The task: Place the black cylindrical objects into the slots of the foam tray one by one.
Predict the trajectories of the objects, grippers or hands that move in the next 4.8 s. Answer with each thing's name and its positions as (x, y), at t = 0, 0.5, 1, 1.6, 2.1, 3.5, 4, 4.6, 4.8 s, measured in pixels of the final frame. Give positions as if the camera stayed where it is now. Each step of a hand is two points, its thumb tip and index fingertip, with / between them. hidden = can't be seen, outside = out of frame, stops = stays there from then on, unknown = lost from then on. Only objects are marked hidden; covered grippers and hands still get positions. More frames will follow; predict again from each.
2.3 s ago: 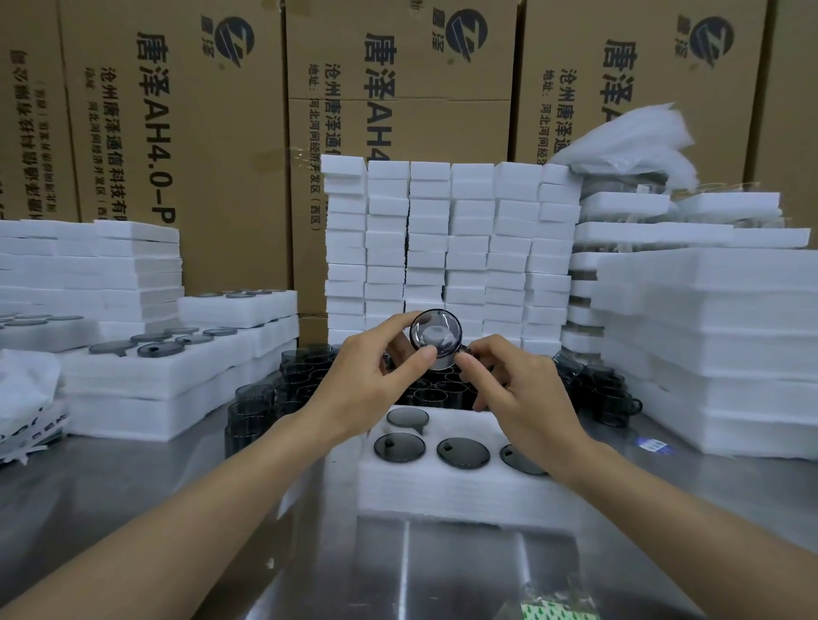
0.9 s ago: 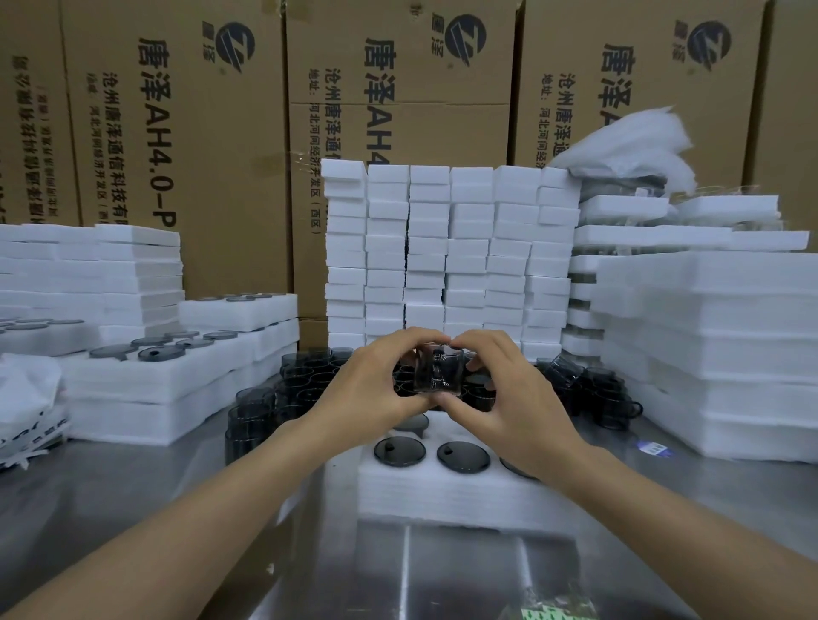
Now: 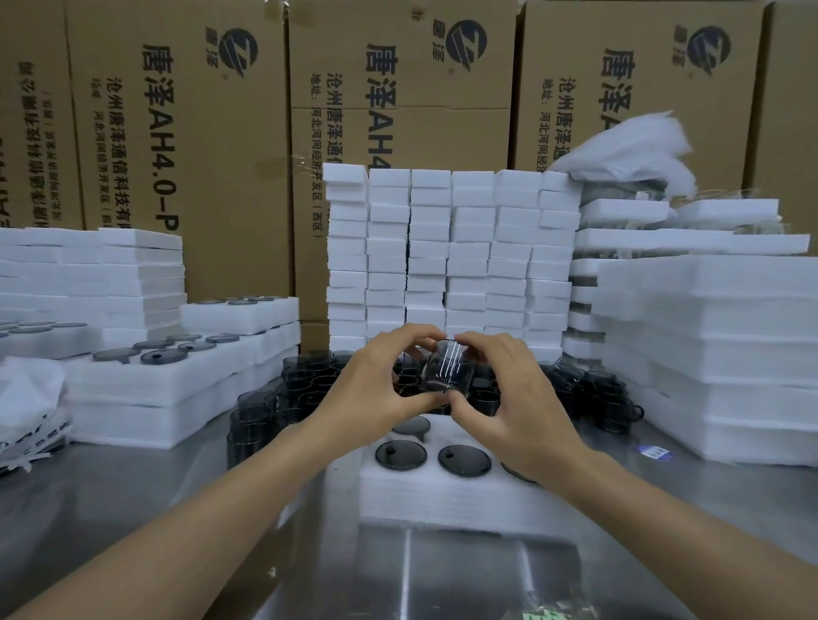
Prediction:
smoky black glass cup: (449, 367) (447, 364) (442, 379) (460, 395) (459, 412) (453, 432) hidden hidden hidden
left hand: (453, 392)/(445, 332) (440, 388)/(440, 334) (436, 390)/(440, 343) (430, 424)/(439, 406) (431, 425)/(437, 407) (427, 427)/(418, 440) (433, 424)/(445, 431) (356, 384)/(348, 356) (342, 424)/(340, 385)
right hand: (452, 394)/(456, 340) (452, 392)/(454, 342) (439, 405)/(452, 404) (453, 390)/(471, 406) (441, 418)/(477, 422) (420, 455)/(424, 431) (417, 438)/(410, 411) (421, 450)/(441, 458) (420, 450)/(455, 460)

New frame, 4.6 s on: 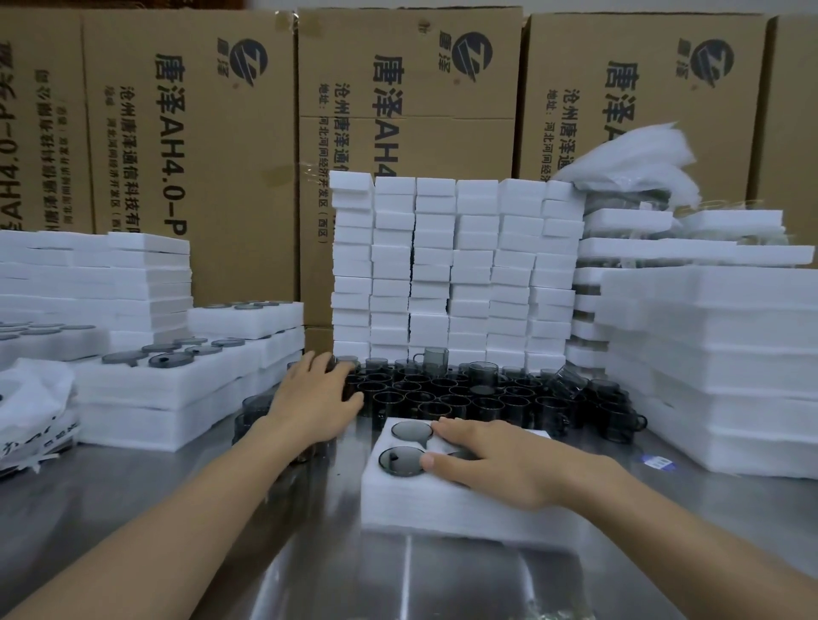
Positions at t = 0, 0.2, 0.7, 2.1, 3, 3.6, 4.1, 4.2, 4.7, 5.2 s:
smoky black glass cup: hidden hidden (348, 417) (432, 351) (427, 347) (417, 342) (422, 348) (424, 355) (431, 354) (436, 349)
left hand: (360, 390)/(352, 362) (345, 430)/(344, 390) (362, 422)/(360, 391) (434, 372)/(423, 309) (433, 369)/(420, 309) (431, 365)/(412, 308) (440, 369)/(423, 343) (442, 372)/(419, 366) (421, 349)/(401, 371) (431, 357)/(406, 366)
right hand: (424, 456)/(444, 465) (423, 456)/(457, 467) (420, 454)/(447, 467) (458, 374)/(449, 374) (452, 387)/(449, 361) (447, 395)/(442, 360) (450, 391)/(453, 345) (447, 389)/(455, 353) (443, 387)/(446, 368) (453, 378)/(450, 386)

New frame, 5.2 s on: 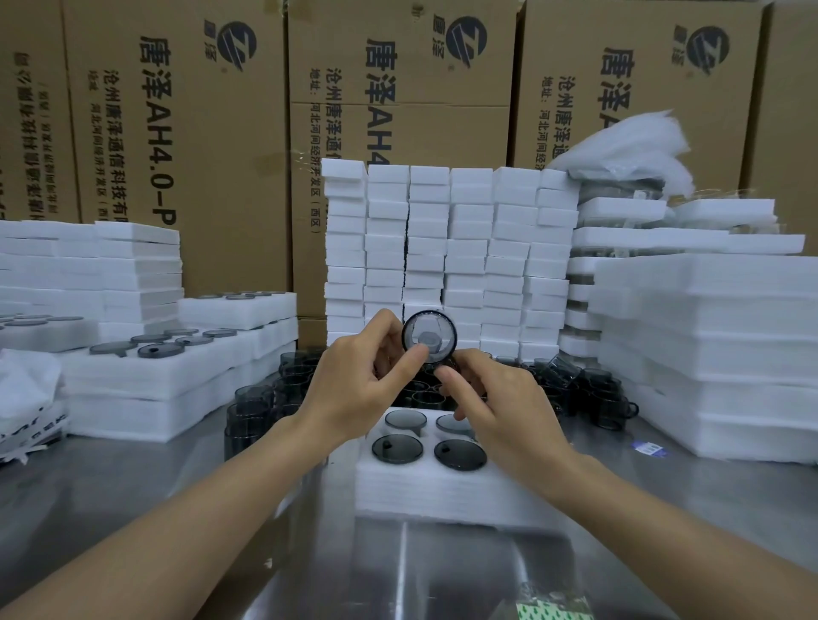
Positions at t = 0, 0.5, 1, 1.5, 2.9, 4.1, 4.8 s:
smoky black glass cup: (429, 336) (425, 341) (425, 341) (438, 346) (430, 347) (434, 347) (446, 368)
left hand: (424, 344)/(399, 354) (421, 340)/(391, 358) (407, 323)/(414, 364) (411, 335)/(441, 364) (438, 374)/(430, 321) (442, 372)/(429, 327) (444, 397)/(441, 344)
right hand: (446, 365)/(443, 374) (438, 374)/(434, 359) (437, 378)/(453, 346) (441, 375)/(463, 341) (441, 376)/(455, 318) (450, 369)/(456, 327) (452, 359)/(458, 365)

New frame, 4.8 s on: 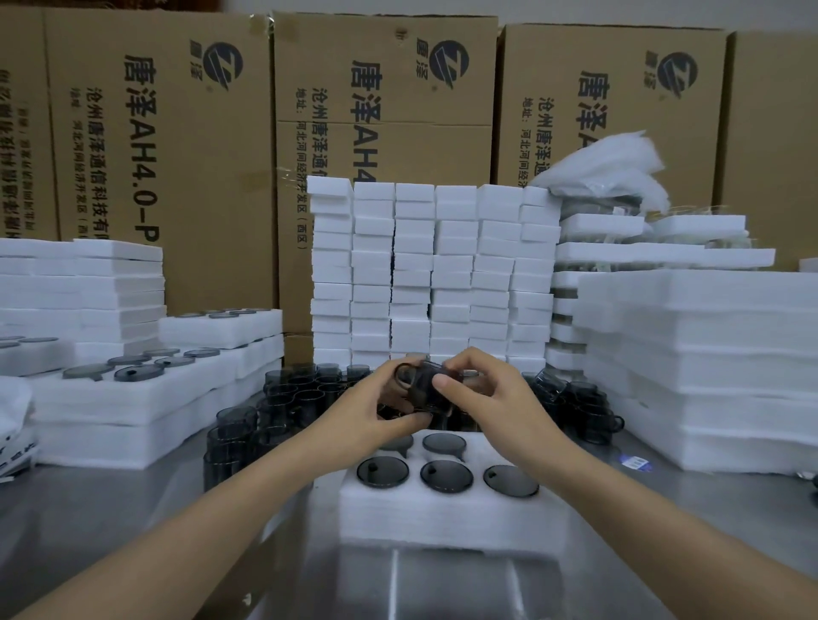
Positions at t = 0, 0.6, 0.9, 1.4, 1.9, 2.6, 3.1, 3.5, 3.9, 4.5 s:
smoky black glass cup: (432, 387) (487, 380) (476, 385) (471, 423) (489, 429) (490, 442) hidden hidden hidden hidden
left hand: (430, 416)/(427, 362) (419, 447)/(420, 419) (420, 448)/(421, 420) (423, 448)/(423, 421) (425, 448)/(423, 422) (424, 447)/(422, 423) (426, 447)/(424, 422) (427, 446)/(425, 422) (449, 447)/(461, 420) (452, 462)/(460, 440)
right hand: (437, 379)/(443, 385) (468, 362)/(487, 400) (448, 388)/(455, 369) (443, 400)/(466, 396) (456, 408)/(481, 410) (456, 426)/(496, 427) (435, 420)/(428, 397) (431, 441)/(426, 412) (420, 434)/(415, 402) (409, 423)/(410, 400)

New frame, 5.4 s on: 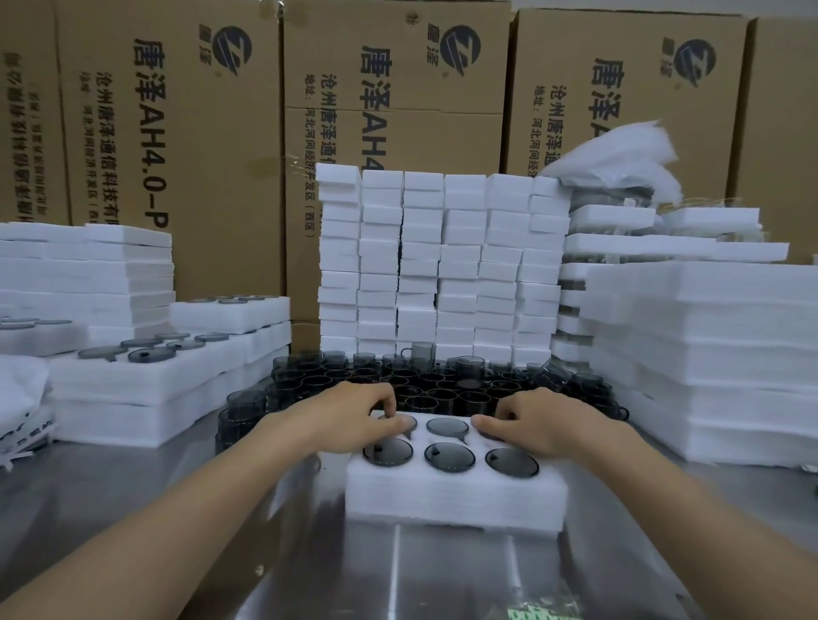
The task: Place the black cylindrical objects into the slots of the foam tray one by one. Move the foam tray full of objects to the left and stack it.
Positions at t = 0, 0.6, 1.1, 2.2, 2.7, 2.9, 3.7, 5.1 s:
smoky black glass cup: (447, 427) (455, 397) (407, 309) (152, 255) hidden hidden hidden hidden
smoky black glass cup: hidden (507, 407) (458, 310) (201, 268) hidden hidden hidden hidden
white six-slot foam tray: (454, 472) (458, 441) (420, 344) (137, 289) (125, 314) (130, 311) (123, 328) (137, 329)
left hand: (416, 417)/(389, 423) (408, 379)/(398, 357) (364, 344)/(363, 343) (170, 283)/(35, 278) (180, 284)/(66, 276) (193, 297)/(127, 268) (167, 313)/(99, 305) (181, 325)/(117, 314)
right hand: (470, 417)/(510, 436) (511, 410)/(521, 424) (521, 334)/(513, 341) (486, 373)/(481, 365) (484, 376)/(479, 367) (483, 379)/(477, 369) (477, 389)/(471, 379) (471, 402)/(465, 398)

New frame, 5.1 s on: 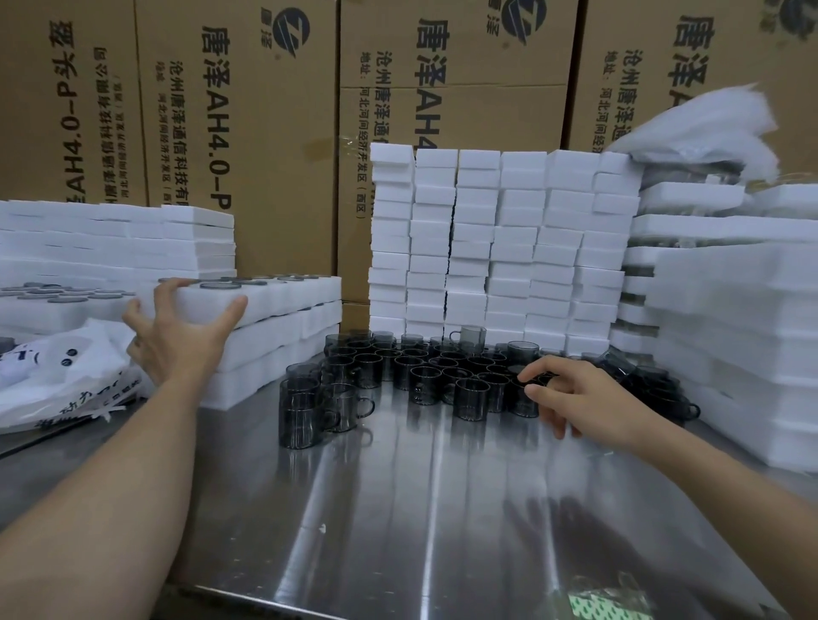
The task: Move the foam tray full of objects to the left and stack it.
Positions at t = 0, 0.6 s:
left hand: (247, 298)/(192, 286) (258, 314)/(186, 278)

